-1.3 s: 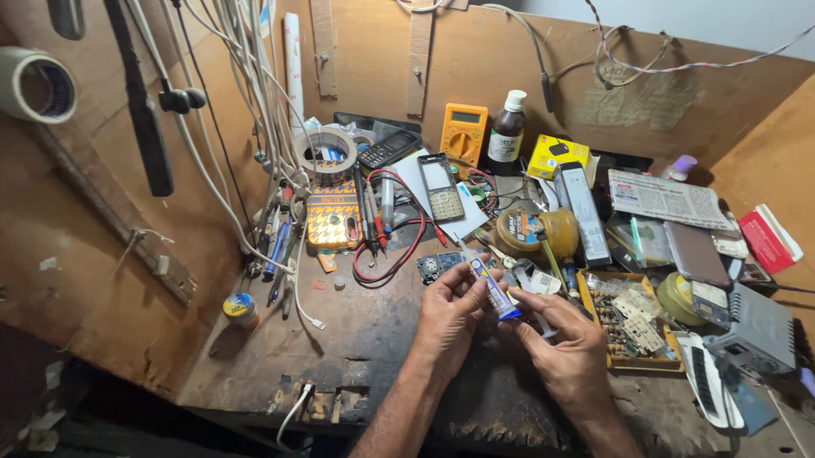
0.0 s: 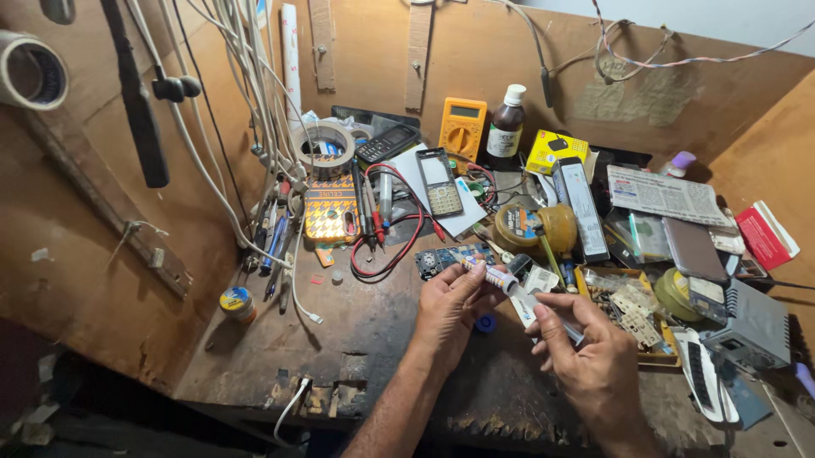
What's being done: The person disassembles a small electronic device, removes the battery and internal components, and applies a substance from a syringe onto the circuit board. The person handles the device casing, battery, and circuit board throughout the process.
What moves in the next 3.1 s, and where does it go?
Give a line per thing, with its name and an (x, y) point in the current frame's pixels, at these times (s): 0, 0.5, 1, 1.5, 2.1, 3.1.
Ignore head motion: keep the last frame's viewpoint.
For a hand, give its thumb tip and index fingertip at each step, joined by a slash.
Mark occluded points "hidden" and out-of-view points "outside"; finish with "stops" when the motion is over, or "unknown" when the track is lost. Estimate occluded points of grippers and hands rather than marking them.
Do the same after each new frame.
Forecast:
syringe barrel with purple-white label: (493, 275) (499, 281) (506, 286) (501, 281) (496, 280) (487, 274)
translucent white syringe plunger: (567, 328) (557, 319) (559, 309) (552, 306) (545, 296) (535, 286)
left hand: (477, 265)/(486, 259) (485, 271)/(492, 263) (491, 276)/(503, 273) (484, 273)/(496, 270) (479, 271)/(493, 271) (471, 266)/(486, 266)
right hand: (539, 314)/(536, 300) (532, 309)/(536, 306) (563, 292)/(533, 279) (595, 253)/(523, 274) (569, 242)/(511, 270) (548, 238)/(500, 265)

